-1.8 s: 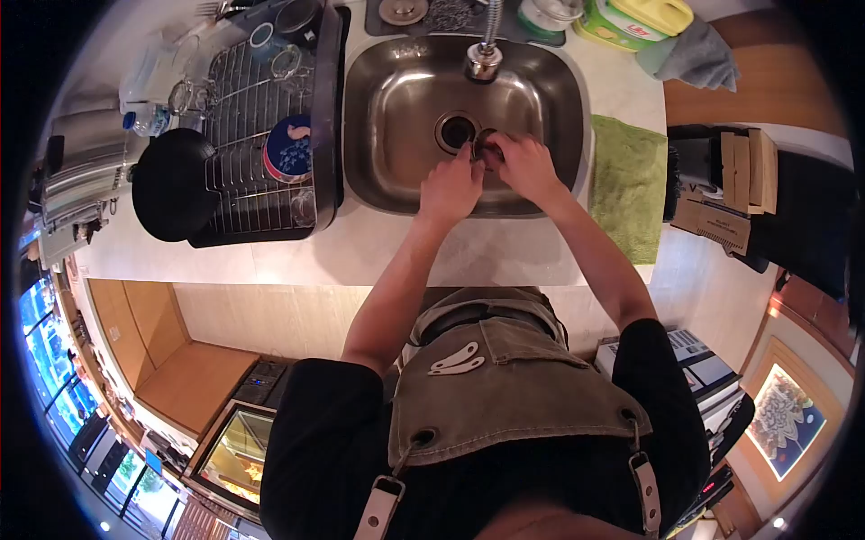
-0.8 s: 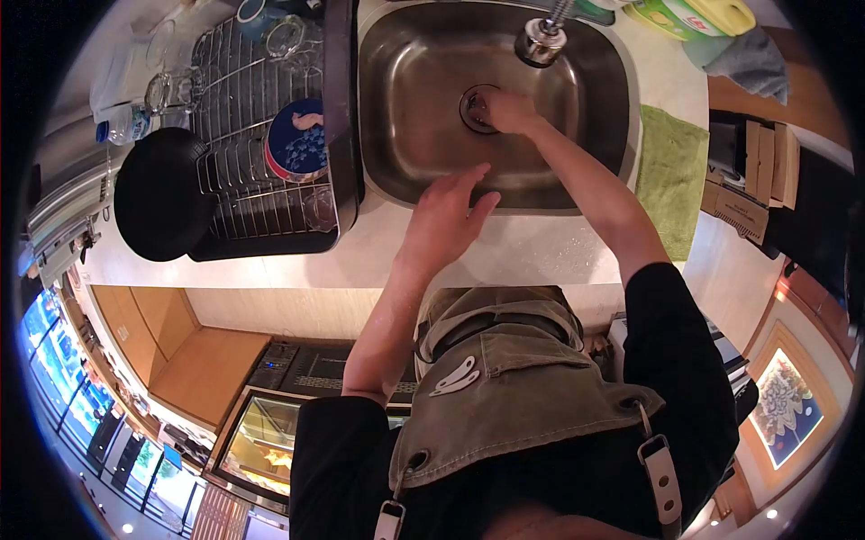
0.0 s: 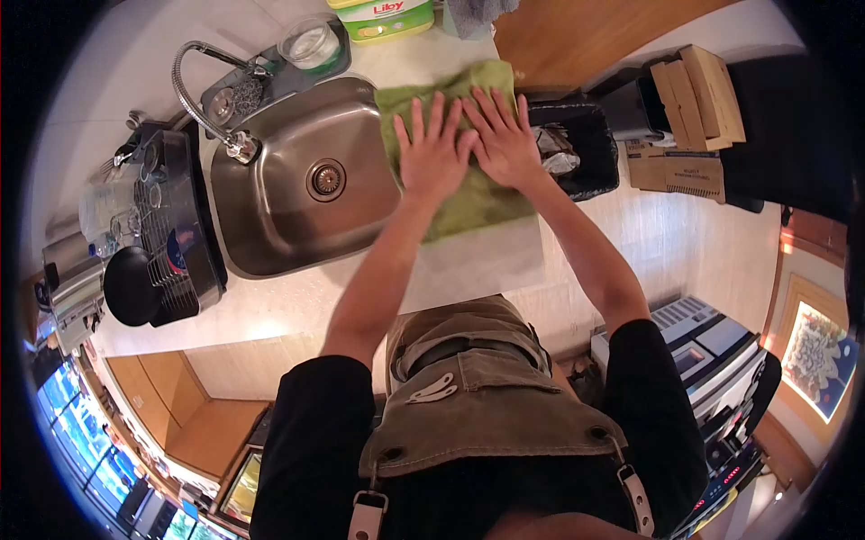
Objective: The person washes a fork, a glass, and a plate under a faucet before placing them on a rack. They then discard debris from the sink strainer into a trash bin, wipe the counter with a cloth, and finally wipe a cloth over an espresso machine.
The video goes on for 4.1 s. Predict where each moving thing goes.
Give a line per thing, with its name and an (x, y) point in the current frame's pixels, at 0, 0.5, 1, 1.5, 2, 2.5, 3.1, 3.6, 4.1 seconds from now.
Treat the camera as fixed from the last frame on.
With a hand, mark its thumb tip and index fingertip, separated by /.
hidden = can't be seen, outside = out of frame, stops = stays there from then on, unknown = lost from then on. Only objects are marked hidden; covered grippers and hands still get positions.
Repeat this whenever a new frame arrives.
green cleaning cloth: (454, 151) (439, 112) (443, 271) (285, 306) (261, 303) (452, 245) (454, 139) (449, 180) (466, 213)
left hand: (472, 136)/(458, 102) (442, 89)/(426, 60) (458, 286)/(435, 245) (280, 315)/(254, 299) (254, 316)/(232, 307) (478, 255)/(435, 226) (513, 143)/(492, 113) (426, 241)/(413, 208) (483, 259)/(466, 236)
right hand: (474, 137)/(469, 102) (444, 91)/(437, 59) (449, 272)/(447, 237) (280, 313)/(258, 292) (258, 321)/(236, 303) (469, 261)/(450, 229) (514, 125)/(497, 105) (468, 188)/(450, 177) (527, 221)/(516, 189)

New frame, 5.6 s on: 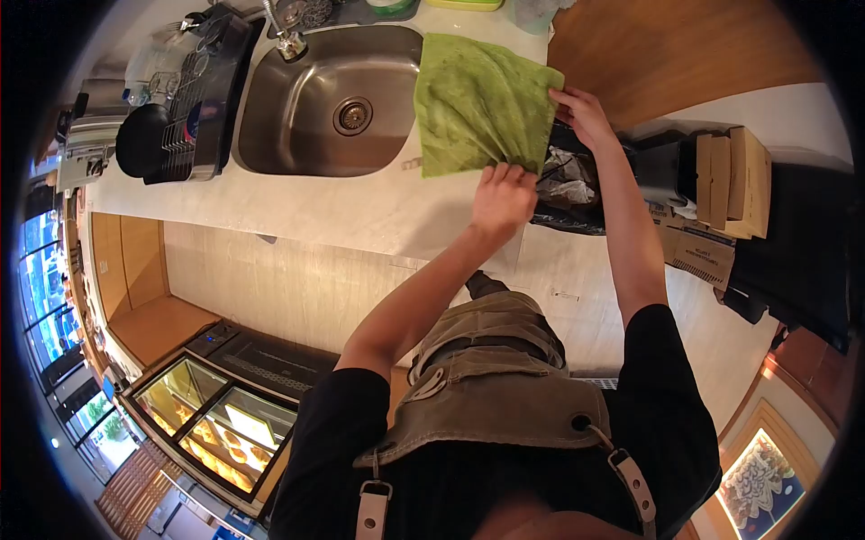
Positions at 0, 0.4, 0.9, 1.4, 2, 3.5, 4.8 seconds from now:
green cleaning cloth: (484, 108) (480, 113) (474, 109) (472, 115) (450, 71) (194, 203) (147, 147)
left hand: (530, 191)/(532, 180) (477, 155)/(480, 148) (502, 150)/(474, 119) (502, 175)/(477, 133) (472, 94)/(442, 62) (195, 233)/(186, 218) (144, 156)/(140, 144)
right hand: (554, 91)/(548, 88) (531, 38)/(521, 32) (460, 88)/(464, 56) (475, 110)/(491, 74) (444, 55)/(439, 28) (190, 217)/(182, 199) (145, 139)/(149, 119)

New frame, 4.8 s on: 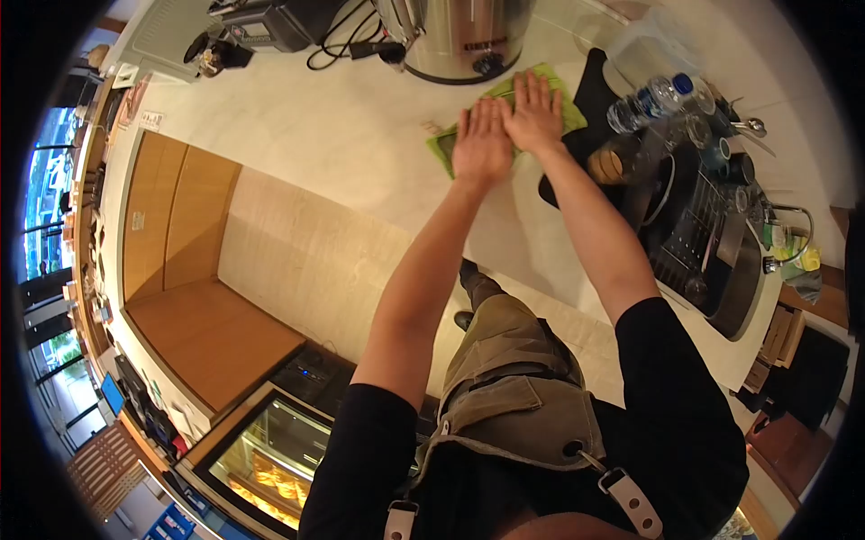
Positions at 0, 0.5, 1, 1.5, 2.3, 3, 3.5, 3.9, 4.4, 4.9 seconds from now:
green cleaning cloth: (506, 119) (417, 140) (266, 119) (203, 115) (159, 110) (146, 101) (152, 109) (183, 109) (259, 97) (229, 131)
left hand: (504, 134)/(496, 101) (421, 159)/(408, 121) (273, 138)/(255, 121) (203, 133)/(191, 126) (158, 125)/(151, 122) (147, 110)/(142, 106) (151, 116)/(150, 104) (178, 123)/(184, 103) (250, 110)/(261, 84) (219, 144)/(228, 121)
right hand: (502, 99)/(522, 74) (424, 123)/(434, 91) (268, 117)/(264, 93) (203, 119)/(199, 102) (157, 118)/(158, 105) (143, 103)/(145, 91) (151, 105)/(156, 93) (181, 104)/(188, 90) (268, 89)/(283, 73) (234, 126)/(251, 115)

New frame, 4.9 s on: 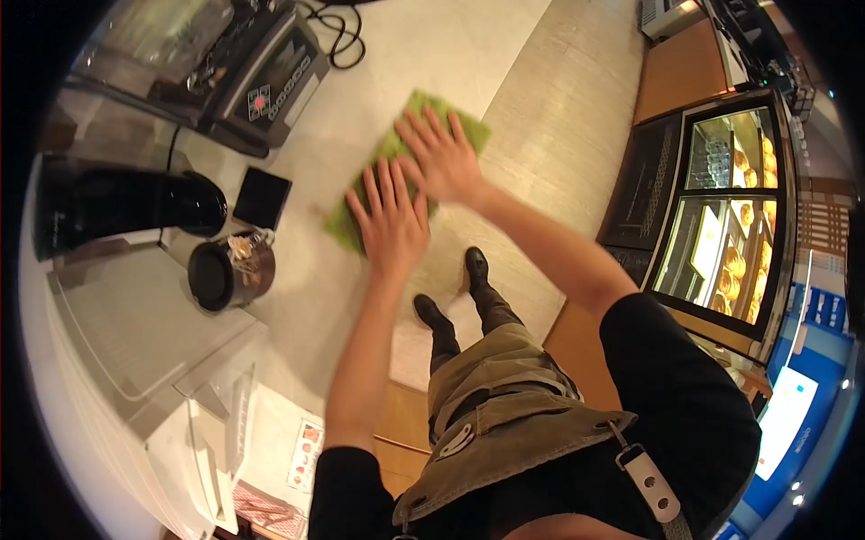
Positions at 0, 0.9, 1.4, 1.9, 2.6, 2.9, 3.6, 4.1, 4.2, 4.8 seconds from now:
green cleaning cloth: (407, 171) outside (516, 4) outside outside outside outside outside outside outside
left hand: (420, 197)/(392, 165) (452, 3)/outside (525, 16)/outside outside outside outside outside outside outside outside
right hand: (402, 160)/(402, 121) outside outside outside outside outside outside outside outside outside

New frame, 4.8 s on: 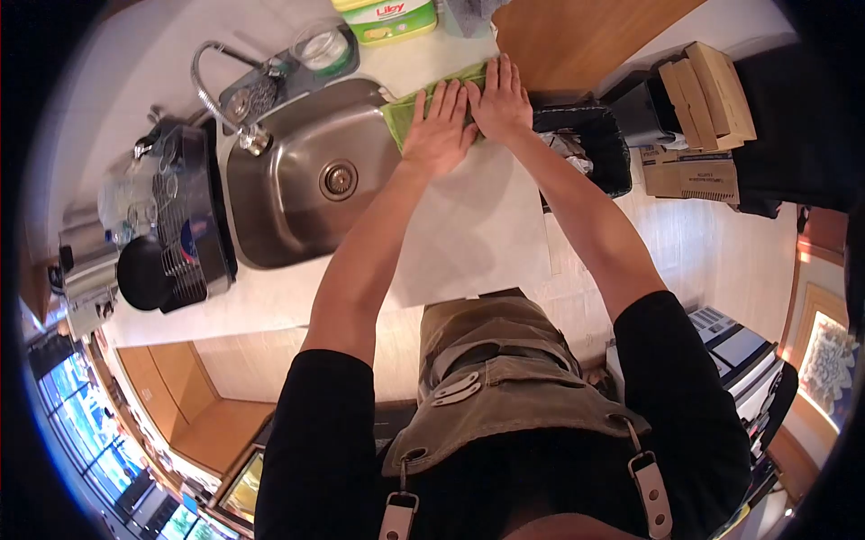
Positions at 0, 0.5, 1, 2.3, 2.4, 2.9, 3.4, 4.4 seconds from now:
green cleaning cloth: (449, 105) (465, 327) (442, 340) (559, 194) (562, 195) (605, 194) (543, 152) (173, 271)
left hand: (473, 124)/(461, 88) (504, 281)/(487, 246) (488, 280)/(465, 254) (470, 217)/(455, 217) (476, 220)/(465, 220) (574, 215)/(563, 204) (533, 189)/(505, 161) (293, 174)/(311, 164)
right hand: (470, 84)/(497, 57) (496, 232)/(510, 195) (454, 223)/(440, 184) (492, 118)/(483, 111) (492, 114)/(488, 109) (598, 84)/(586, 86) (481, 112)/(458, 77) (306, 152)/(298, 145)

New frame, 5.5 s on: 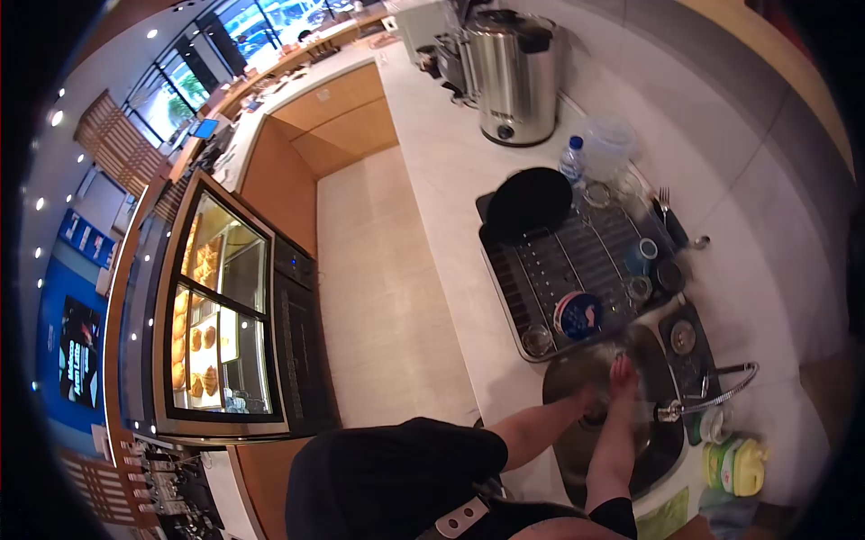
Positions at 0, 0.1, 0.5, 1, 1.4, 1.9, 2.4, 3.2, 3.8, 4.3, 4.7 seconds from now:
left hand: (593, 382)/(596, 387) (593, 378)/(597, 383) (616, 384)/(625, 387) (621, 384)/(631, 386) (628, 382)/(637, 385) (632, 381)/(643, 384) (625, 397)/(633, 398) (656, 393)/(652, 394) (675, 408)/(661, 397) (610, 435)/(611, 427) (644, 453)/(647, 440)
right hand: (631, 360)/(626, 354) (632, 365)/(626, 357) (630, 413)/(621, 398) (634, 405)/(630, 390) (642, 403)/(638, 389) (644, 395)/(640, 383) (683, 424)/(693, 411) (718, 388)/(719, 385) (645, 440)/(649, 431) (599, 449)/(614, 431) (647, 446)/(642, 437)

